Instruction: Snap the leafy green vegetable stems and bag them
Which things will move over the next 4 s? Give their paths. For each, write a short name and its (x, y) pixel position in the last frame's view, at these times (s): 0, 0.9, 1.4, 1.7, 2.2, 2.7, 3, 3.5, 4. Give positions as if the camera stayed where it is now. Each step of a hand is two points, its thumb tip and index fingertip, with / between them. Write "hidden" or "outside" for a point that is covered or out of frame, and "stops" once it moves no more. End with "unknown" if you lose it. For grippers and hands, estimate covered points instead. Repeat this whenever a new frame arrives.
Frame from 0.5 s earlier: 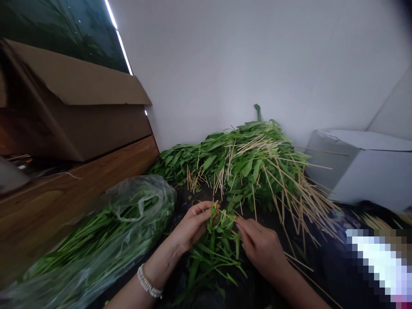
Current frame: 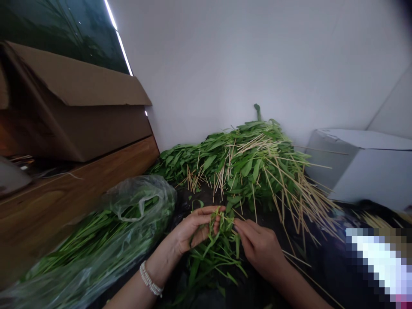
leafy green stem: hidden (208, 222) (209, 223) (209, 222) (209, 219) (213, 224) (213, 229) hidden hidden
left hand: (219, 220)/(222, 209) (217, 208)/(218, 206) (218, 208)/(218, 206) (218, 207)/(217, 206) (218, 211)/(218, 207) (223, 214)/(220, 213) (225, 218)/(223, 209) (215, 209)/(221, 205) (210, 202)/(209, 195)

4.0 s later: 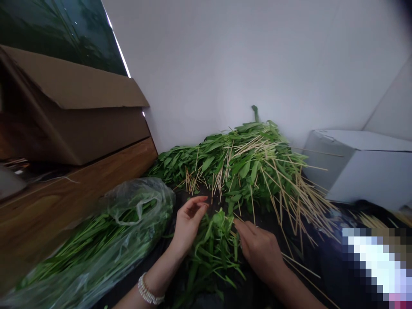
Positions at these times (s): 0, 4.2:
left hand: (208, 205)/(207, 198) outside

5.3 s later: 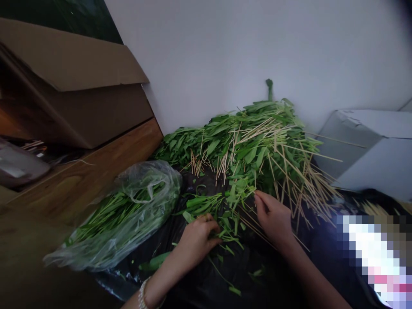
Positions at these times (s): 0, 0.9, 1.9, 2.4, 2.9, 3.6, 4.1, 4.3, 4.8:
bamboo skewer threaded with greens: (245, 189) (242, 191) (234, 196) (234, 198) (234, 198) (235, 195) (239, 192) (245, 187) (243, 189)
handful of leafy green stems: (206, 230) (210, 221) (216, 206) (215, 206) (220, 210) hidden hidden hidden hidden
left hand: (221, 238)/(219, 236) (218, 221)/(220, 220) (223, 189)/(223, 186) (223, 190)/(226, 189) (226, 191)/(229, 194) (228, 216)/(226, 225) (220, 214)/(234, 211) (230, 243)/(236, 232) (234, 246)/(237, 242)
right hand: (258, 198)/(252, 192) (254, 200)/(250, 194) (250, 208)/(239, 198) (248, 209)/(238, 200) (247, 209)/(237, 201) (249, 206)/(241, 196) (253, 203)/(245, 195) (258, 199)/(253, 191) (257, 200)/(250, 192)

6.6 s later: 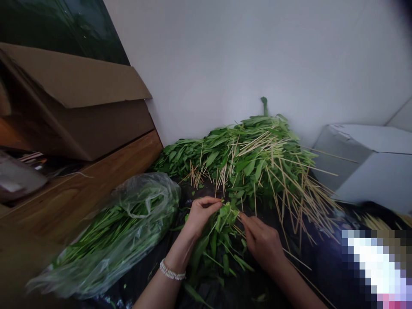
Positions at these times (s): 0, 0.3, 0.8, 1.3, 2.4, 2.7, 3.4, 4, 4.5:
bamboo skewer threaded with greens: (232, 212) (232, 212) (232, 212) (231, 211) (240, 172) (250, 164) (228, 175) (217, 148) (229, 104)
left hand: (223, 204)/(222, 202) (223, 203)/(222, 201) (225, 207)/(223, 207) (235, 224)/(233, 204) (215, 207)/(217, 201) (209, 205)/(211, 192) (259, 256)/(264, 250) (229, 217)/(234, 211) (221, 147)/(224, 148)
right hand: (247, 224)/(238, 214) (247, 225)/(237, 213) (246, 226)/(236, 214) (246, 223)/(236, 213) (263, 211)/(257, 206) (267, 210)/(261, 204) (247, 218)/(239, 225) (247, 218)/(237, 214) (239, 223)/(230, 222)

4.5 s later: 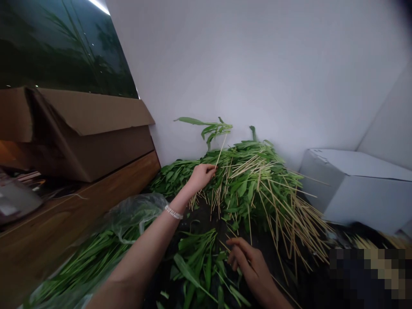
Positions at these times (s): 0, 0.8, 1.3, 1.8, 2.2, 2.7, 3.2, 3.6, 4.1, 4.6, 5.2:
bamboo skewer threaded with greens: (223, 134) (234, 152) stops
small bunch of loose green stems: hidden (194, 292) (194, 292) (194, 292) (197, 292) outside (205, 280) (202, 243) (208, 236) (202, 244) (203, 250)
left hand: (216, 170)/(219, 170) (210, 184)/(212, 181) (201, 228)/(203, 229) (216, 241)/(212, 235) (207, 291)/(209, 283) outside (195, 291)/(200, 292) (202, 248)/(208, 244) (209, 241)/(208, 245) (210, 257)/(206, 254) (196, 260)/(192, 259)
right hand: (233, 247)/(225, 247) (253, 231)/(248, 232) (243, 258)/(243, 261) (248, 255)/(245, 257) (248, 254)/(245, 257) (246, 254)/(244, 256) (229, 279)/(232, 279) (235, 276)/(231, 277) (237, 246)/(234, 247) (238, 249)/(232, 250) (239, 249)/(233, 250)

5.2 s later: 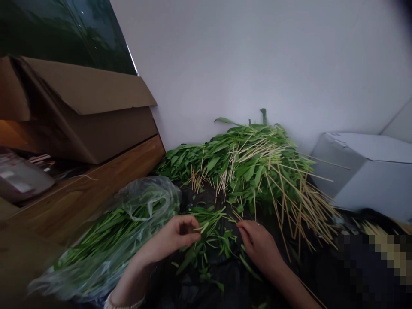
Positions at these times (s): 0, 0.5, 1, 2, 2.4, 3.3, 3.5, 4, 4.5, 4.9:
thin bamboo skewer: hidden hidden (253, 240) (252, 236) (254, 233) (250, 231) (251, 231) (251, 232) stops
leafy green stem: hidden hidden (204, 230) (206, 223) (205, 224) (206, 223) (206, 223) (207, 223) (207, 225) (214, 231)
left hand: (202, 237)/(198, 236) (208, 218)/(210, 217) (216, 214)/(218, 215) (222, 212)/(221, 207) (221, 204)/(222, 204) (219, 205)/(219, 201) (220, 205)/(218, 201) (220, 204)/(220, 201) (221, 207)/(221, 207) (230, 216)/(230, 217)
right hand: (243, 229)/(237, 229) (251, 225)/(247, 227) (256, 230)/(254, 233) (250, 224)/(248, 227) (249, 224)/(245, 224) (247, 229)/(237, 218) (247, 230)/(238, 218) (246, 229)/(237, 219) stops

